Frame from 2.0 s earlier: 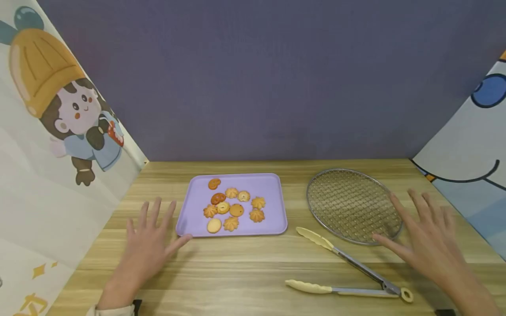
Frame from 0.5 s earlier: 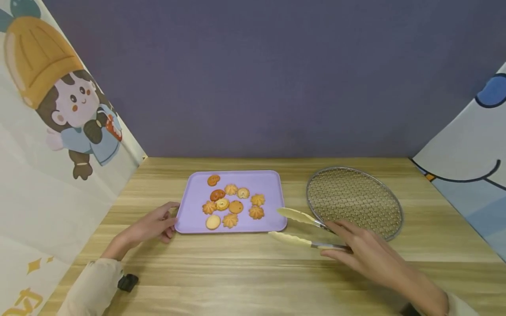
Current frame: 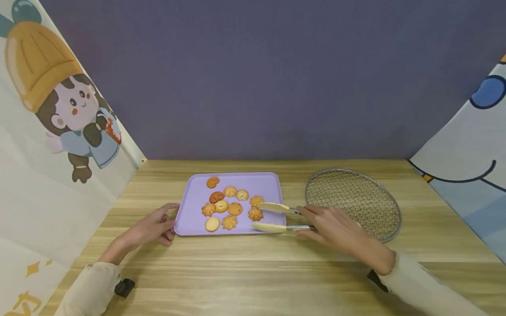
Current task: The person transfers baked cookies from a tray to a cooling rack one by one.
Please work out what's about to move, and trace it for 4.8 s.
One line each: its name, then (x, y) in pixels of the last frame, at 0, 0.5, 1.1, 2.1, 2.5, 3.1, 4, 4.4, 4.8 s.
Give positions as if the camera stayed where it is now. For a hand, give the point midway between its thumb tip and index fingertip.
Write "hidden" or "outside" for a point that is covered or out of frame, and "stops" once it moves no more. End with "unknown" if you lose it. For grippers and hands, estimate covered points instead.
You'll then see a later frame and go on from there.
metal tongs with yellow tips: (296, 219) (291, 217) (306, 218) (348, 197) (356, 193) (358, 192) (357, 192) (349, 197) (334, 204)
golden flower-shaped cookie: (255, 214) (255, 214) (268, 211) (313, 185) (323, 181) (327, 181) stops
right hand: (300, 223) (294, 221) (310, 220) (354, 202) (362, 198) (364, 196) (363, 198) (356, 202) (339, 206)

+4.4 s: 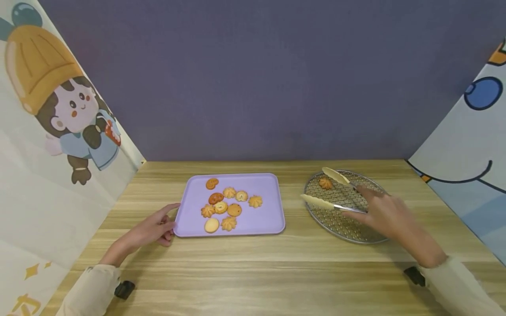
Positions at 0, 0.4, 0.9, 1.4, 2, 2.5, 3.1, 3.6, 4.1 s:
metal tongs with yellow tips: (348, 197) (333, 204) (311, 212) (298, 210) (287, 207) (286, 207) (288, 205) (297, 207) (315, 206)
yellow flower-shaped cookie: (255, 201) (255, 201) (255, 201) (255, 201) (256, 200) (256, 199) (257, 197) (263, 199) (279, 196)
right hand: (354, 202) (338, 206) (315, 216) (299, 214) (290, 215) (290, 214) (293, 211) (302, 213) (319, 211)

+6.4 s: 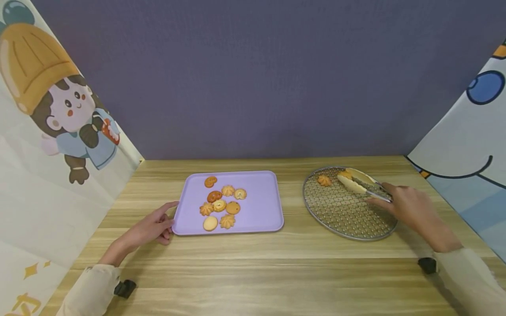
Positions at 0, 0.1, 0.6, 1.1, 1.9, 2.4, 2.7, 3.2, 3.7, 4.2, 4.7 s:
metal tongs with yellow tips: (375, 189) (375, 189) (377, 190) (377, 190) (351, 198) (332, 209) (321, 214) (305, 214) (287, 203) (274, 197) (269, 197)
right hand: (379, 196) (380, 196) (381, 196) (382, 196) (358, 200) (335, 212) (324, 217) (307, 217) (289, 206) (275, 198) (269, 199)

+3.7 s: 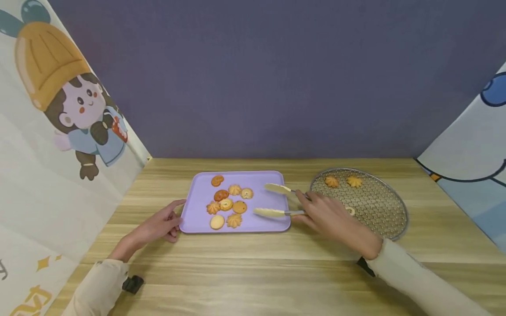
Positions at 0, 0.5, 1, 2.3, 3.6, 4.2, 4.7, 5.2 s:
metal tongs with yellow tips: (294, 204) (281, 197) (276, 197) (292, 202) (348, 203) (361, 206) stops
pale round swirl cookie: (247, 193) (247, 193) (247, 193) (259, 195) (310, 190) (323, 192) (324, 194) (325, 196)
right hand: (297, 206) (283, 199) (277, 199) (294, 205) (350, 206) (362, 209) stops

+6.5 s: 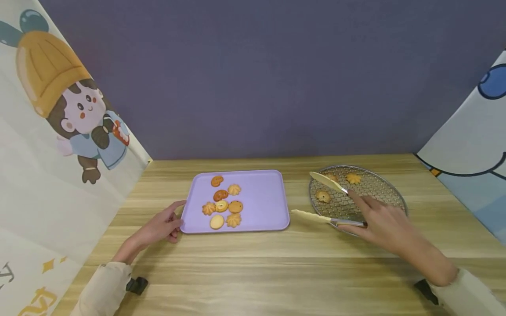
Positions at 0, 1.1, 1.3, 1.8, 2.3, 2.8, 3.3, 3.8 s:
metal tongs with yellow tips: (343, 208) (287, 215) (277, 213) (268, 213) (267, 214) (275, 210) (278, 219) (302, 218)
ridged flower-shaped cookie: (234, 220) (234, 220) (234, 220) (233, 218) (232, 216) (239, 211) (238, 218) (262, 213)
right hand: (348, 211) (287, 218) (279, 217) (269, 217) (266, 217) (275, 214) (280, 222) (304, 222)

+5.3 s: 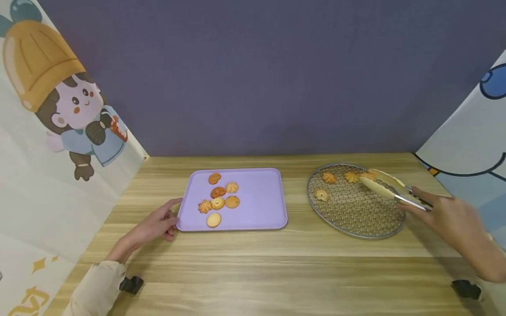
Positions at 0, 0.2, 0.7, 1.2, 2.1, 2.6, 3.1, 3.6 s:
metal tongs with yellow tips: (405, 194) (408, 195) (408, 198) (406, 199) (353, 209) (316, 212) (280, 206) (264, 203)
ridged flower-shaped cookie: (368, 177) (371, 179) (373, 183) (370, 188) stops
right hand: (411, 199) (416, 200) (416, 204) (415, 205) (357, 210) (316, 215) (280, 209) (263, 207)

